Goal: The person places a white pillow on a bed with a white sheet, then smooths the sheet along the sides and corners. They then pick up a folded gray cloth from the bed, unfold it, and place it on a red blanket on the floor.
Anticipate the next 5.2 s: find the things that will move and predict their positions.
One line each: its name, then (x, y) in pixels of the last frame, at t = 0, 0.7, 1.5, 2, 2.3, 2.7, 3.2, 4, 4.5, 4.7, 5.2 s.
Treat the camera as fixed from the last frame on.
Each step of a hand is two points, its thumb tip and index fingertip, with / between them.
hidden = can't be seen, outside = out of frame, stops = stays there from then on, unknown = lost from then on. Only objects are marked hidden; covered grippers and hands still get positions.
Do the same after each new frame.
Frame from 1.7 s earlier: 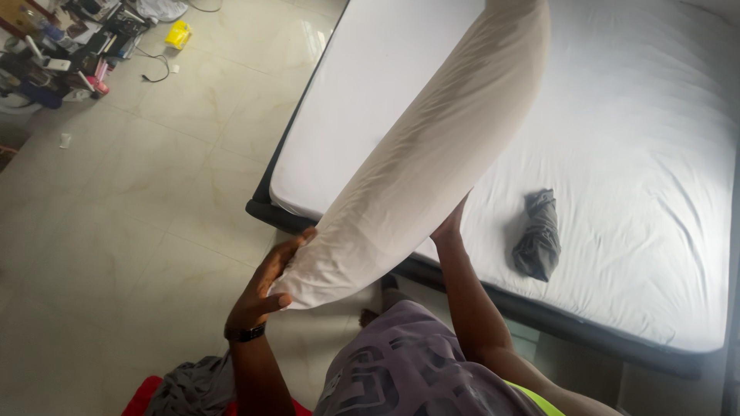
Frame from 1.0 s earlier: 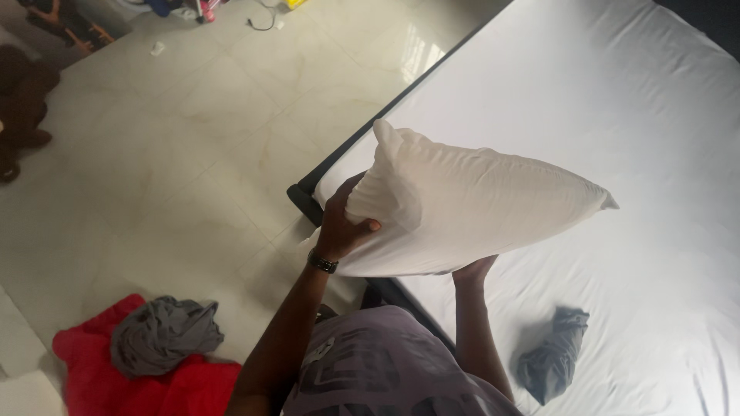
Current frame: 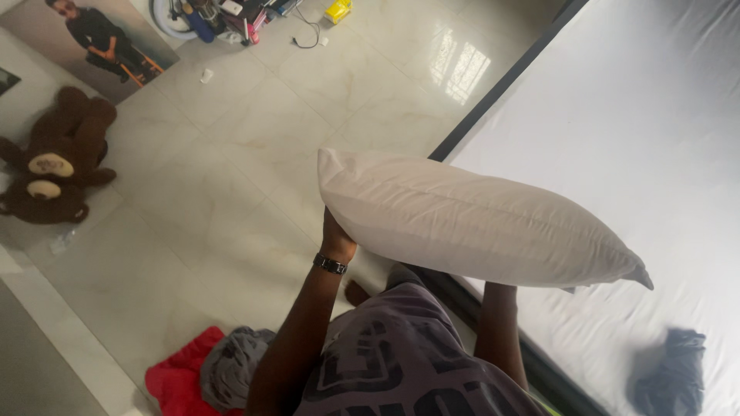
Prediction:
white pillow: (474, 222) (434, 143) (467, 71) (484, 30) (523, 6) (579, 20) outside outside outside outside outside
left hand: (342, 191)/(347, 176) (329, 84)/(340, 84) outside outside outside outside outside outside outside outside outside

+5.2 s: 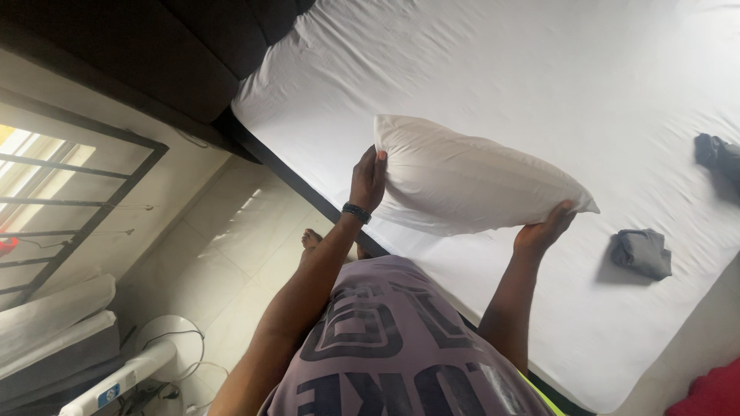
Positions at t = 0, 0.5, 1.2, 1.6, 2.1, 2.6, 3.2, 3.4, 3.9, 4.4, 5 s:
white pillow: (472, 179) (483, 183) (501, 191) (501, 186) (500, 178) (487, 169) (496, 149) (493, 146) (486, 132) (446, 163) (449, 172)
left hand: (382, 149)/(384, 141) (410, 166)/(401, 146) (435, 192)/(415, 147) (430, 170)/(414, 139) (443, 180)/(423, 139) (428, 193)/(417, 139) (477, 151)/(461, 123) (497, 137)/(487, 108) (502, 113)/(493, 79) (478, 125)/(480, 98) (451, 168)/(452, 144)
right hand: (571, 207)/(577, 191) (546, 173)/(571, 141) (429, 152)/(437, 153) (423, 170)/(426, 171) (439, 191)/(448, 194) (409, 215)/(427, 205) (382, 215)/(434, 217) (390, 219)/(447, 225) (408, 222)/(455, 213) (465, 186)/(490, 162) (481, 139)/(493, 129)

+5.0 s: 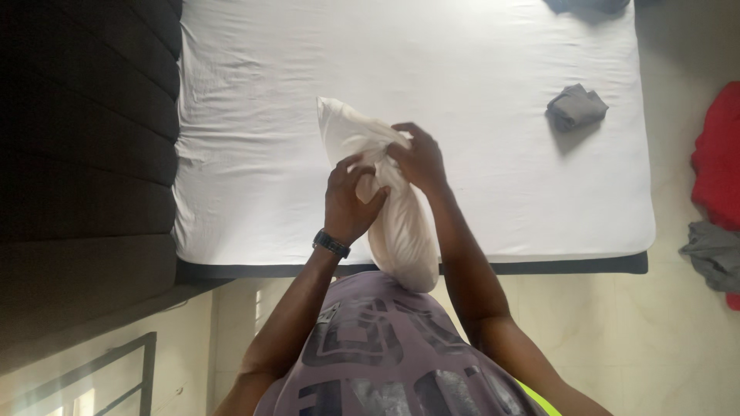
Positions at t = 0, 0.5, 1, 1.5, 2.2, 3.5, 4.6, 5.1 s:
white pillow: (387, 191) (376, 189) (384, 186) (386, 172) (393, 183) (377, 184) (375, 185) (375, 176)
left hand: (386, 188)/(372, 171) (366, 181)/(366, 167) (376, 163)/(368, 149) (360, 145)/(374, 139) (403, 151)/(407, 136) (401, 165)/(408, 153) (335, 117)/(332, 106) (320, 97)/(319, 89)
right hand: (390, 147)/(392, 131) (378, 196)/(408, 142) (403, 170)/(411, 134) (394, 195)/(381, 168) (396, 185)/(422, 156) (363, 192)/(373, 167) (412, 215)/(421, 191) (411, 243)/(434, 215)

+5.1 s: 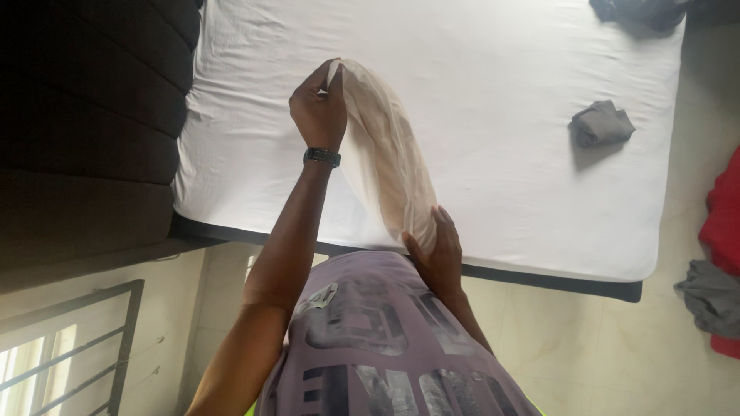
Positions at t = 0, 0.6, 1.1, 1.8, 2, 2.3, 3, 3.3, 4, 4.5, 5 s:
white pillow: (382, 159) (371, 140) (372, 126) (369, 138) (375, 143) (378, 141) (370, 136) (373, 136) (375, 198) (368, 202) (352, 148)
left hand: (337, 67)/(337, 59) (301, 61)/(302, 53) (249, 55)/(248, 44) (259, 97)/(258, 91) (274, 103)/(262, 97) (306, 110)/(286, 74) (295, 92)/(292, 97) (297, 98)/(290, 100) (288, 147)/(272, 159) (267, 186)/(271, 177) (266, 189)/(260, 165)
right hand: (407, 234)/(435, 210) (449, 214)/(467, 195) (497, 130)/(492, 135) (466, 161)/(472, 146) (479, 152)/(486, 152) (470, 152)/(478, 142) (446, 177)/(445, 170) (441, 181)/(450, 177) (426, 199)/(416, 191) (426, 200)/(417, 191) (387, 159)/(399, 137)

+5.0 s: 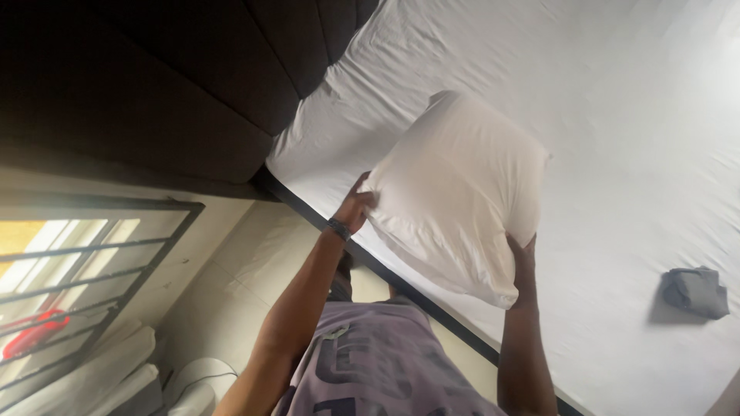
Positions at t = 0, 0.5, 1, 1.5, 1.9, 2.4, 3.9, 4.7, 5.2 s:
left hand: (374, 198)/(376, 172) (370, 199)/(373, 178) (314, 193)/(308, 183) (294, 166)/(275, 154) (305, 157)/(272, 149) (339, 140)/(322, 113) (359, 115)/(344, 78) stops
right hand: (505, 234)/(522, 217) (463, 231)/(488, 220) (422, 176)/(427, 162) (367, 97)/(371, 87) (356, 71)/(366, 53) (357, 48)/(371, 27) (370, 20)/(370, 14) (361, 21)/(371, 5) (347, 49)/(356, 35)

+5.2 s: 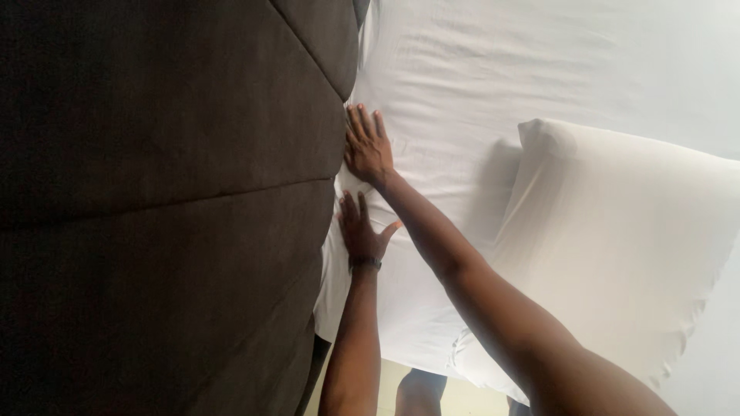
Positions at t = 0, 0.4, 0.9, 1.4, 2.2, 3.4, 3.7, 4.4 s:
white pillow: (601, 254) (601, 254) (601, 254) (601, 254) (583, 268) (462, 151) (411, 96) (397, 97)
left hand: (399, 226)/(358, 192) (381, 240)/(330, 224) (363, 284)/(328, 275) (364, 292)/(312, 283) (357, 335)/(323, 328) (439, 220)/(369, 188) (395, 133)/(329, 103) (373, 148)/(345, 112)
right hand: (345, 145)/(347, 118) (347, 191)/(346, 156) (405, 239)/(409, 200) (402, 259)/(402, 226) (687, 300)/(717, 301) (571, 164)/(537, 145) (497, 92)/(484, 94) (449, 204)/(445, 188)

